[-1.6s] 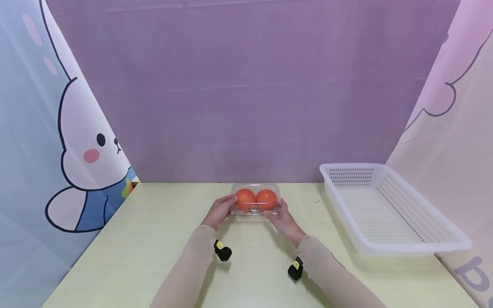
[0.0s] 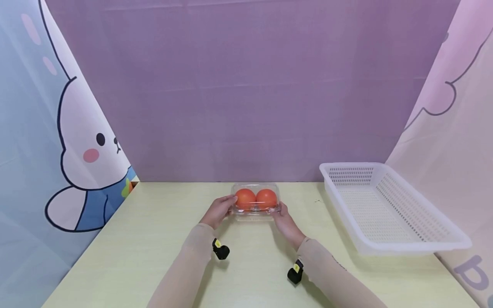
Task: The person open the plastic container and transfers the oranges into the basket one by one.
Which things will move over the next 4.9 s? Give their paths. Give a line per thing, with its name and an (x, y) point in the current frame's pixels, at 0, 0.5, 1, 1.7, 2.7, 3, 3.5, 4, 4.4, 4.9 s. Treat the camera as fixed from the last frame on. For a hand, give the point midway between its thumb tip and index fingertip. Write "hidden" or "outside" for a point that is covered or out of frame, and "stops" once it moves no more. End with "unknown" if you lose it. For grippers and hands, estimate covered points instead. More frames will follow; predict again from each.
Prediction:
left hand: (236, 198) (236, 198) (236, 200) (235, 201) (231, 189) (232, 188) (233, 186) (232, 186) stops

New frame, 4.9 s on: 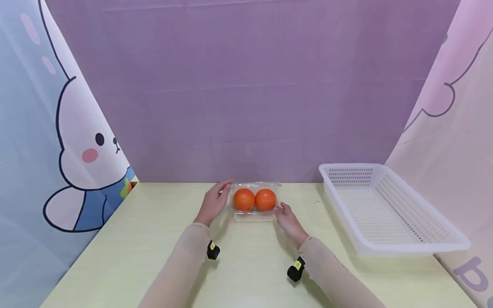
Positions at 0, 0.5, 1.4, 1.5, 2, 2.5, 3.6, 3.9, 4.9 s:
clear plastic clamshell container: (255, 201) (255, 200) (255, 198) (255, 197) (255, 195) (254, 193) stops
left hand: (230, 183) (231, 182) (231, 175) stops

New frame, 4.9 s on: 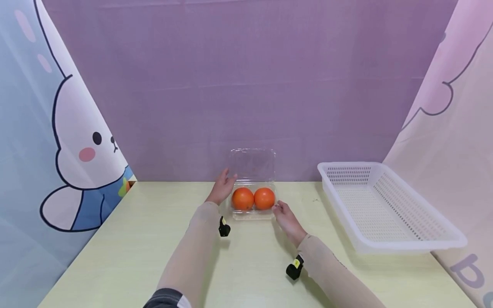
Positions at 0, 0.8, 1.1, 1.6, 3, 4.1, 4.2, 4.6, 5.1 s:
left hand: (231, 171) (227, 179) (228, 188) (229, 195) (228, 198) (228, 200) stops

